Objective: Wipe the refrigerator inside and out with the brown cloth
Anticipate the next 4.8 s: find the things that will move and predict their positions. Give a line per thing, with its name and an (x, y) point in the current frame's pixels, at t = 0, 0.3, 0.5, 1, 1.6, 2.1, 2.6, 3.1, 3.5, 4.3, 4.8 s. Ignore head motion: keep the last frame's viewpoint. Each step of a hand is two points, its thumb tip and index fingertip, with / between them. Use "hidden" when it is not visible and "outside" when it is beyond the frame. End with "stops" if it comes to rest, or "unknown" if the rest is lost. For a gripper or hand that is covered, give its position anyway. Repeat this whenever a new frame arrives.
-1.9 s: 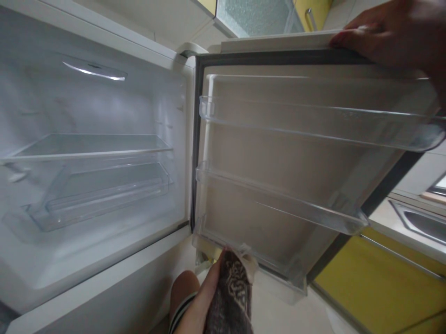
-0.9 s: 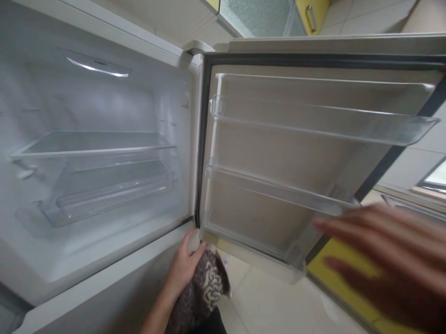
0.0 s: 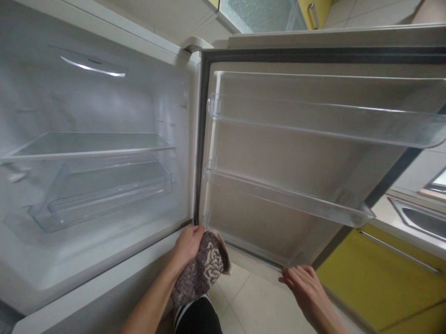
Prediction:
brown patterned cloth: (203, 267) (203, 267) (203, 268) (200, 270) (224, 305) (258, 292) (230, 277) (283, 306) (224, 268) (228, 252) (246, 270)
white refrigerator door: (291, 156) (291, 156) (291, 156) (291, 156) (291, 156) (291, 156) (291, 156) (291, 156) (291, 156) (281, 154) (278, 157)
left hand: (204, 225)/(206, 237) (206, 225)/(203, 239) (206, 226)/(204, 238) (202, 226)/(204, 239) (195, 271)/(208, 268) (243, 308)/(237, 271) (208, 258)/(201, 247) (209, 240)/(212, 240) (207, 232)/(214, 231) (218, 234)/(216, 243) (216, 244)/(213, 244)
right hand: (282, 277)/(284, 281) (277, 272)/(281, 278) (254, 260)/(242, 243) (214, 231)/(203, 221) outside/(232, 277) (267, 234)/(259, 217) (218, 275)/(225, 245) (272, 293)/(272, 275) (216, 251)/(220, 239) (205, 261)/(200, 264) (260, 260)/(248, 258)

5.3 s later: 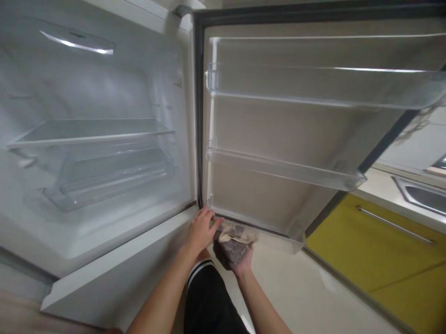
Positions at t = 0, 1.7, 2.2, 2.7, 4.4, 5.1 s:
brown patterned cloth: (233, 247) hidden hidden (390, 240) (349, 229) (345, 227)
white refrigerator door: (286, 134) (277, 134) (271, 130) (272, 131) (282, 134) (281, 133)
clear plastic door bin: (255, 236) (249, 231) (247, 230) (244, 243) (255, 224) (252, 225)
left hand: (221, 217)/(215, 222) (288, 245)/(282, 239) (281, 245)/(278, 243) (275, 265)/(272, 260) (291, 238)/(287, 236) (287, 237)/(282, 235)

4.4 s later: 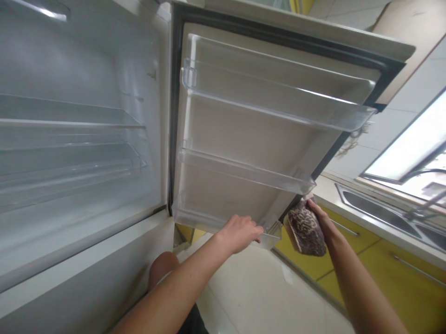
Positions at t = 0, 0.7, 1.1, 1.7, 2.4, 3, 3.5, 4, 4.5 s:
brown patterned cloth: (305, 228) (302, 227) (299, 226) (298, 228) (299, 229) (298, 230) (297, 230) (228, 235) (230, 239)
white refrigerator door: (255, 141) (254, 141) (246, 138) (243, 137) (246, 136) (251, 141) (256, 142) (255, 143) (263, 143)
clear plastic door bin: (226, 227) (223, 228) (221, 227) (221, 226) (220, 231) (222, 236) stops
left hand: (258, 240)/(254, 237) (255, 239)/(251, 237) (256, 238)/(251, 236) (257, 233)/(254, 233) (242, 243)/(238, 232) (218, 237)/(201, 231) (216, 239)/(206, 230) (186, 230)/(188, 223) (182, 231)/(185, 225)
right hand: (303, 201)/(298, 204) (298, 201)/(295, 200) (298, 199)/(293, 200) (298, 197)/(291, 198) (298, 199)/(292, 200) (298, 198)/(293, 200) (309, 206)/(309, 206) (208, 225)/(208, 215) (220, 235)/(211, 235)

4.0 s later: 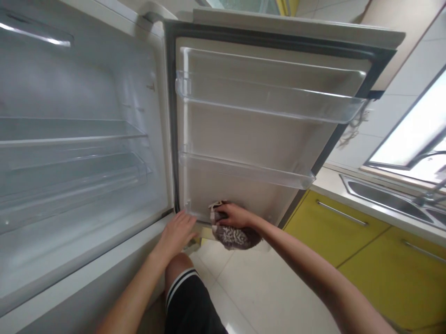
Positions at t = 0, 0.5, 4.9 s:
left hand: (194, 230)/(195, 223) (190, 232)/(192, 226) (218, 241)/(203, 241)
right hand: (214, 224)/(213, 215) (226, 233)/(217, 234) unknown

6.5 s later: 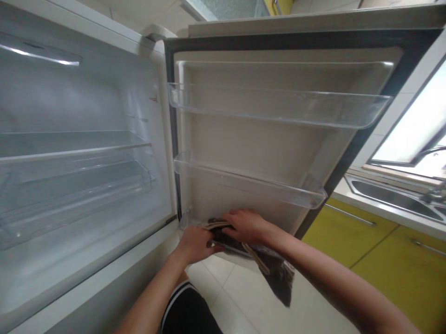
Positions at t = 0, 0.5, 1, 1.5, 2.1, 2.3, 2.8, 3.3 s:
brown patterned cloth: (254, 252) (231, 245) (239, 245) (241, 244) (183, 211) (184, 201) (229, 211) (200, 196)
left hand: (225, 247)/(213, 243) (224, 247)/(211, 244) (224, 246)/(212, 244) (218, 246)/(212, 239) (215, 244)/(205, 243) (216, 243)/(206, 242) (215, 244)/(205, 243) (218, 239)/(209, 239)
right hand: (223, 232)/(223, 227) (214, 242)/(203, 241) (230, 244)/(216, 239) (254, 246)/(242, 249) (191, 206)/(184, 200) (194, 191)/(186, 184) (250, 211)/(239, 205) (220, 203)/(212, 195)

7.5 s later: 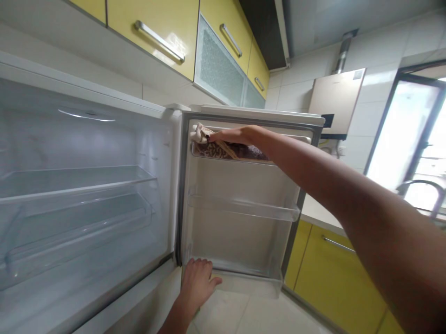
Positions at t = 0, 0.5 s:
brown patterned cloth: (223, 148) (238, 147)
right hand: (203, 140)/(215, 151) (227, 157)/(225, 147)

